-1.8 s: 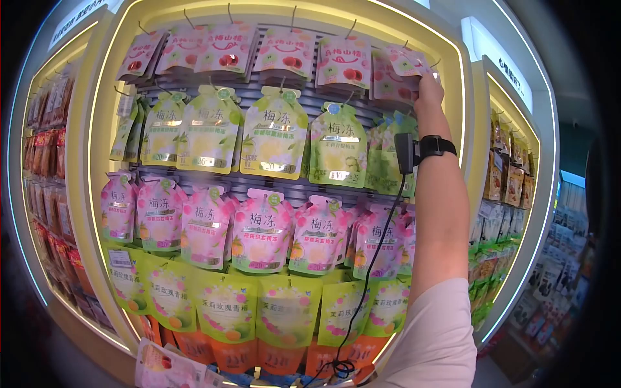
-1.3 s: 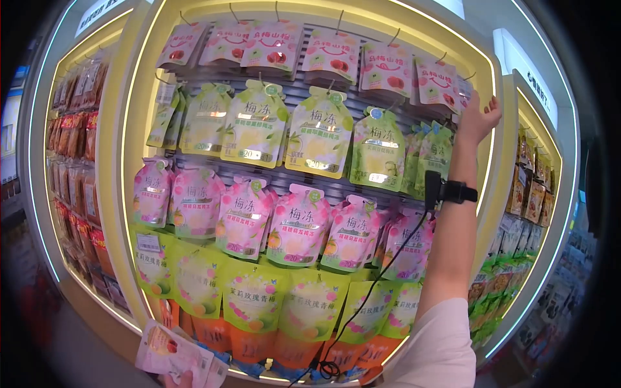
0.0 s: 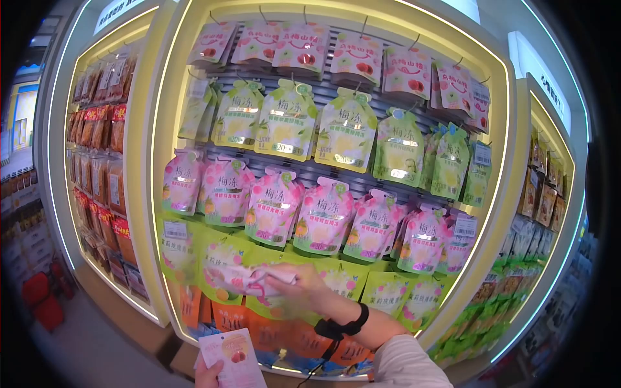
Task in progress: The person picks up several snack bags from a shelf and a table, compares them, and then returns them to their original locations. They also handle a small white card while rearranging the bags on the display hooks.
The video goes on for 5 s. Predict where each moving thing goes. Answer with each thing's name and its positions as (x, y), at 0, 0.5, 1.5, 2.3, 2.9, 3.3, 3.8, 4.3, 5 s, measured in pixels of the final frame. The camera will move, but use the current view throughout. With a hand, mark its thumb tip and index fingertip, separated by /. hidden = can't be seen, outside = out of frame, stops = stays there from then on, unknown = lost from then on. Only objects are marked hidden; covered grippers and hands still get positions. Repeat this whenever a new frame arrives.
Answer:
pink hawthorn snack bag: (250, 279) (428, 59) (417, 69) stops
pink hawthorn snack bag: (233, 360) (206, 363) (204, 361) (186, 340) (383, 53) (381, 33) (372, 42) (352, 49) (352, 49)
left hand: (203, 361)/(200, 349) (192, 366)/(193, 358) (191, 364)/(190, 357) (185, 352)/(174, 339) (175, 370)/(173, 361) (165, 376)/(163, 368) (162, 379)/(161, 373) (157, 376)/(159, 374) outside
right hand: (269, 280)/(266, 272) (436, 66)/(435, 69) (435, 60)/(456, 60) (218, 368)/(199, 362) (407, 70)/(406, 57) (406, 39)/(407, 37) (375, 43)/(388, 46) (331, 93)/(332, 79) (221, 382)/(220, 373)

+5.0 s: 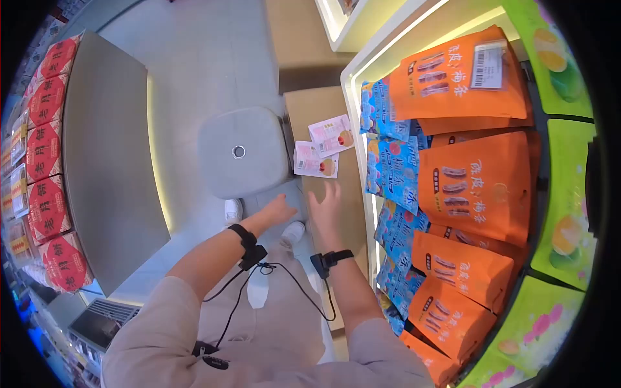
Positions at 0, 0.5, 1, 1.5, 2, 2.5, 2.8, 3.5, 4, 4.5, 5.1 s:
pink hawthorn snack bag: (332, 135) (331, 142) (331, 203) (271, 259) (108, 375) hidden hidden hidden hidden hidden hidden
pink hawthorn snack bag: (316, 160) (329, 172) (299, 229) (212, 279) (158, 374) hidden hidden hidden hidden hidden hidden
left hand: (294, 212)/(284, 198) (316, 172)/(299, 165) (287, 224)/(294, 215) (164, 228)/(170, 231) (61, 309)/(77, 291) unknown
right hand: (312, 195)/(327, 182) (317, 158)/(329, 139) (328, 220)/(356, 209) (328, 337)/(367, 305) outside unknown

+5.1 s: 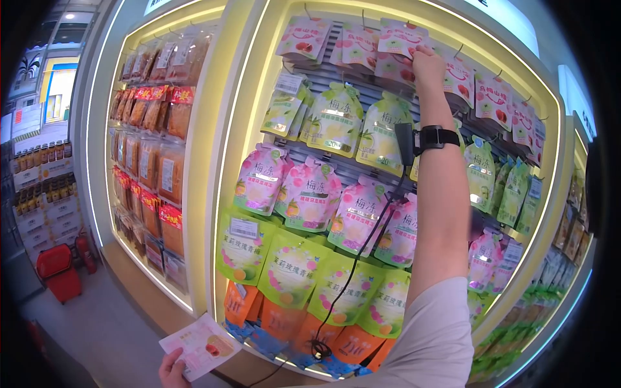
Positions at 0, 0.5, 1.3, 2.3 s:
pink hawthorn snack bag: (403, 40) (402, 40) (401, 59) (401, 59)
pink hawthorn snack bag: (201, 347) (205, 346) (202, 295) (361, 38)
left hand: (181, 362)/(181, 350) (186, 361)/(185, 349) (200, 341)/(202, 327) (226, 343)/(229, 329)
right hand: (416, 53)/(415, 45) (416, 51)/(412, 46) (260, 338)/(241, 316) (365, 43)/(371, 48)

